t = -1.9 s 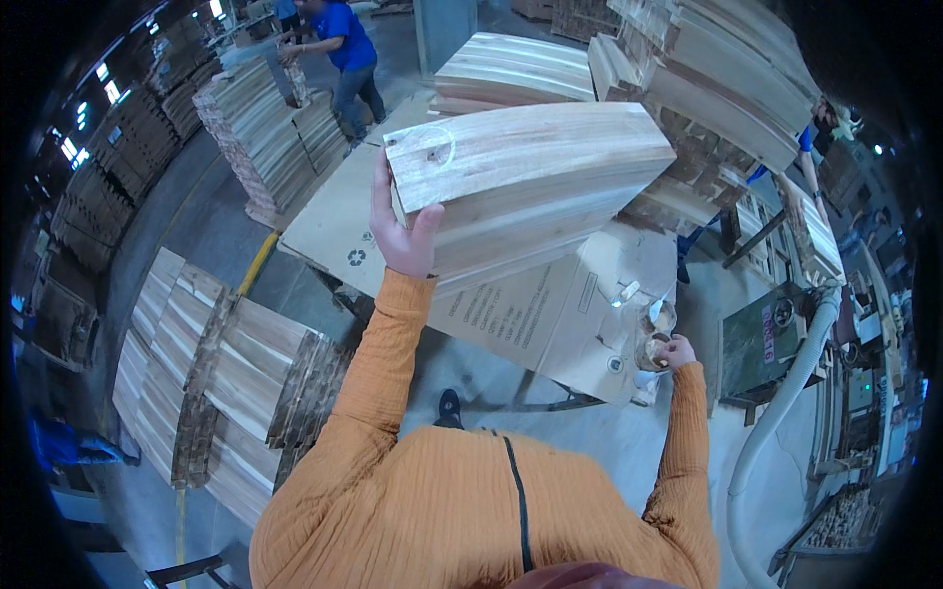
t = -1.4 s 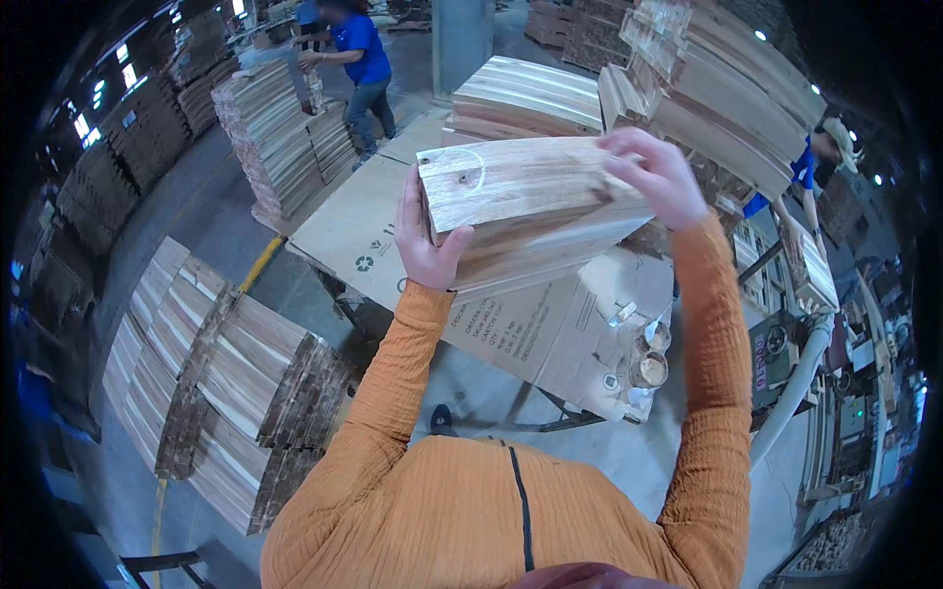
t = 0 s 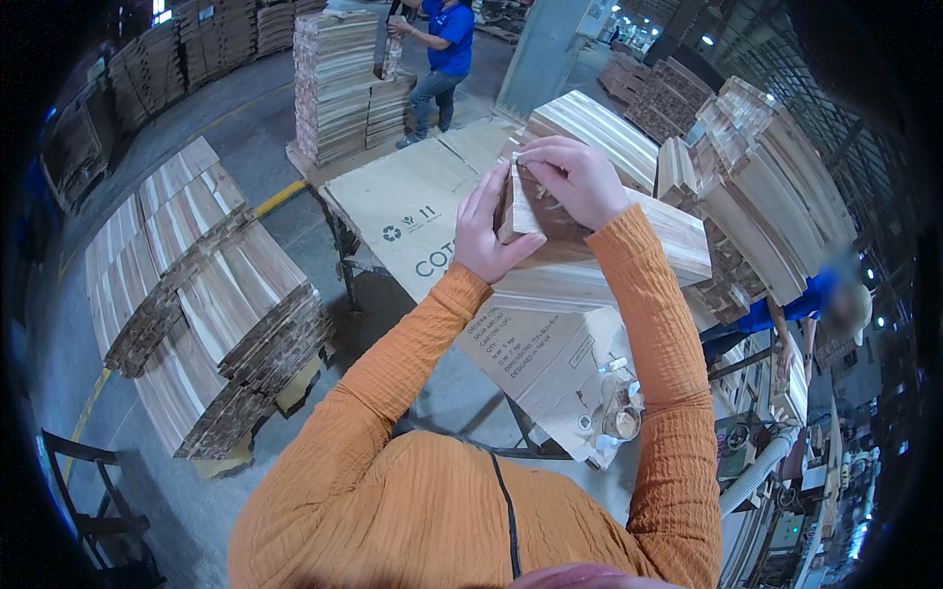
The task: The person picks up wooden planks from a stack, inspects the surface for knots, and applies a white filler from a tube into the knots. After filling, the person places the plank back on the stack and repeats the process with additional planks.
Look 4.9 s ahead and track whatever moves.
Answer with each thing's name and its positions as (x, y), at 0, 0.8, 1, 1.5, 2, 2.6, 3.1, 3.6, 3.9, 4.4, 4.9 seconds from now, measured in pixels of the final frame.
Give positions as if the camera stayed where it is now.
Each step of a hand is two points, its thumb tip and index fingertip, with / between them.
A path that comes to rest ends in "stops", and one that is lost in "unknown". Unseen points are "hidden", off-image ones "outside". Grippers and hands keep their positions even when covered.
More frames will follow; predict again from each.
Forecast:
striped wooden panel: (589, 243) (571, 247) (572, 246) (568, 244) (573, 245) (574, 242) (570, 245) (568, 245) (575, 239) (574, 245) (572, 247)
left hand: (545, 239)/(501, 165) (546, 218)/(503, 149) (546, 217)/(504, 149) (547, 217)/(503, 149) (548, 220)/(505, 150) (548, 220)/(505, 150) (547, 218)/(505, 150) (545, 218)/(502, 150) (545, 213)/(504, 148) stops
right hand: (534, 167)/(526, 159) (534, 175)/(529, 142) (537, 175)/(536, 145) (527, 172)/(524, 142) (549, 171)/(529, 146) (555, 174)/(535, 150) (543, 173)/(527, 145) (533, 170)/(520, 141) (574, 184)/(561, 150) (561, 198)/(553, 165) (553, 202)/(547, 169)

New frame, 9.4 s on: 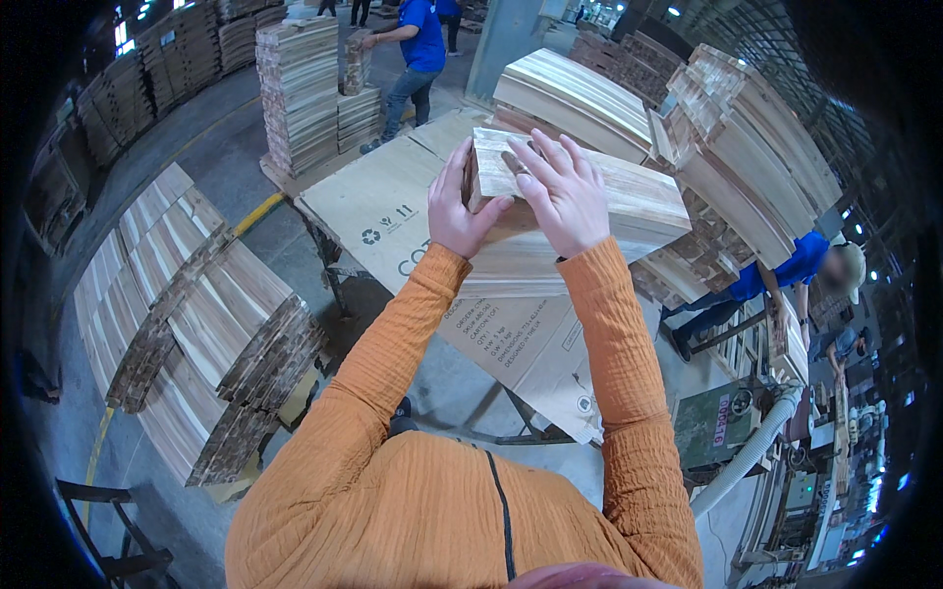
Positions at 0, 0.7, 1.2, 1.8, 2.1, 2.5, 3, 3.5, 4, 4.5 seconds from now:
striped wooden panel: (545, 233) (549, 228) (548, 226) (555, 220) (551, 226) (552, 230) (562, 227) (551, 213) (549, 208) (543, 209)
small white glue bottle with nozzle: (605, 422) (605, 422) (605, 422) (605, 422) (605, 422) (605, 422) (619, 422) (616, 150) (538, 106) (529, 114)
left hand: (517, 200)/(469, 140) (518, 198)/(470, 136) (516, 199)/(467, 138) (509, 190)/(467, 134) (475, 167)/(450, 130) (477, 163)/(452, 125) (493, 178)/(464, 132) stops
right hand: (524, 180)/(516, 147) (537, 181)/(519, 162) (546, 175)/(529, 161) (637, 207)/(642, 199) (711, 384)/(690, 382) (633, 430)/(626, 435) (605, 419)/(609, 422) (618, 152)/(609, 147) (547, 97)/(546, 106) (536, 105)/(537, 112)

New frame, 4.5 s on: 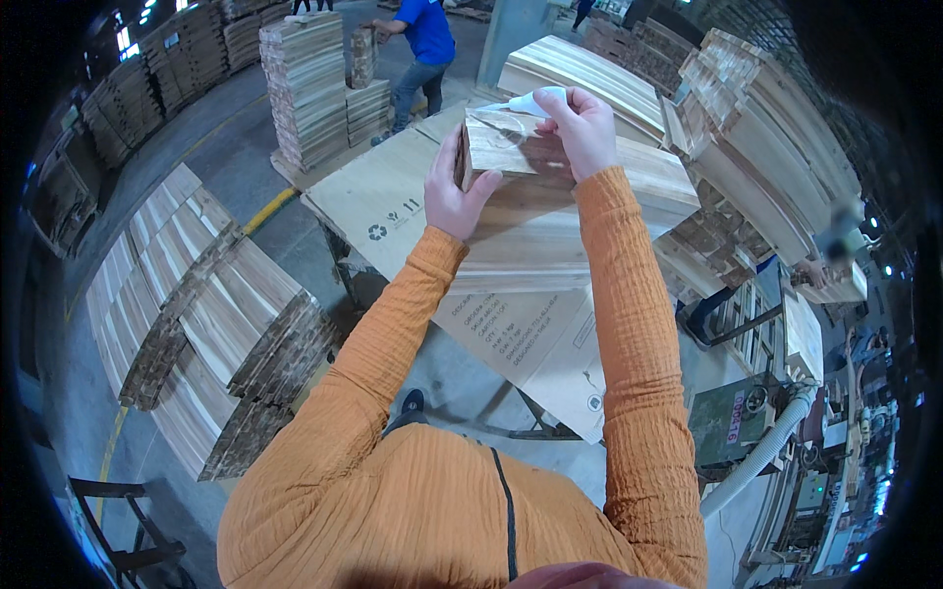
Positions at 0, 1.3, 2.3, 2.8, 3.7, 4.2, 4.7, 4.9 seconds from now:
small white glue bottle with nozzle: (530, 103) (533, 105) (532, 106) (531, 109) (565, 121) stops
left hand: (501, 170)/(463, 125) (499, 172)/(460, 127) (502, 171)/(464, 125) (500, 173)/(461, 127) (500, 166)/(438, 117) stops
right hand: (538, 94)/(540, 101) (540, 95)/(540, 104) (539, 95)/(540, 104) (540, 97)/(540, 105) (577, 106)/(573, 115) stops

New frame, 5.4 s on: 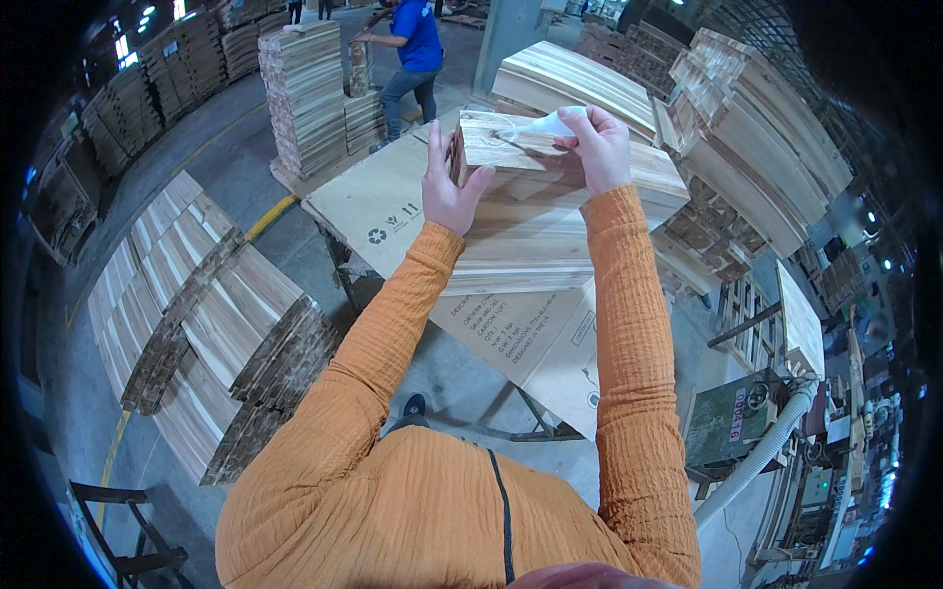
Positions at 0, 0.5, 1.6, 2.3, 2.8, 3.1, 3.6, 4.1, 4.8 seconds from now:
striped wooden panel: (545, 203) (542, 204) (559, 212) (553, 210) (565, 213) (561, 211) (536, 206) (438, 302) (368, 342)
small white glue bottle with nozzle: (556, 124) (561, 112) (634, 419) (621, 423) hidden hidden hidden hidden hidden
left hand: (493, 166)/(433, 121) (491, 163)/(432, 120) (473, 141)/(427, 108) (462, 133)/(434, 103) (481, 161)/(438, 117) (473, 182)/(435, 131) (445, 184)/(434, 188) (366, 339)/(383, 341) (296, 355)/(310, 363)
right hand: (564, 108)/(560, 117) (574, 100)/(570, 106) (625, 421)/(629, 423) (614, 429)/(629, 425) (637, 340)/(629, 329) (696, 232)/(674, 215) (653, 252)/(648, 231) (546, 280)/(554, 268) (461, 308)/(467, 295)

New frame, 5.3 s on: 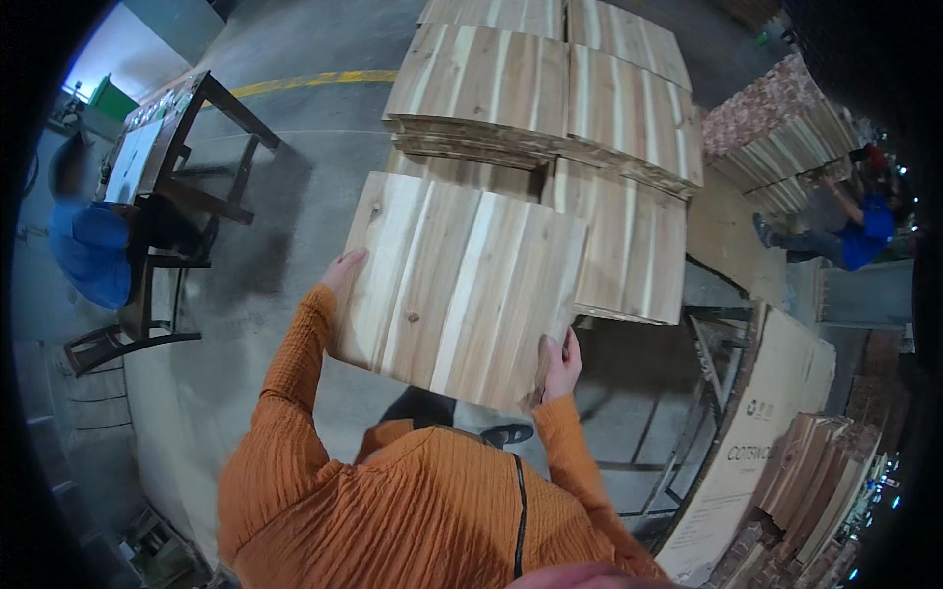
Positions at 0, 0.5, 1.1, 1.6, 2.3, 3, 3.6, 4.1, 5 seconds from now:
striped wooden panel: (457, 287) (434, 256) (451, 240) (459, 218) (458, 225) (489, 232) (489, 232) (489, 232) hidden
left hand: (364, 249)/(366, 255) (360, 227)/(360, 238) (377, 205)/(378, 220) (388, 168)/(394, 184) (378, 188)/(389, 201) (527, 242)/(525, 223) (680, 461)/(685, 460) (794, 402)/(793, 399) (876, 461)/(887, 450)
right hand: (551, 339)/(565, 325) (502, 288)/(512, 280) (502, 310)/(484, 311) (492, 306)/(486, 309) (503, 409)/(497, 412) (556, 436)/(556, 436) (545, 523)/(539, 522) (649, 525)/(640, 521) (673, 560)/(675, 546)

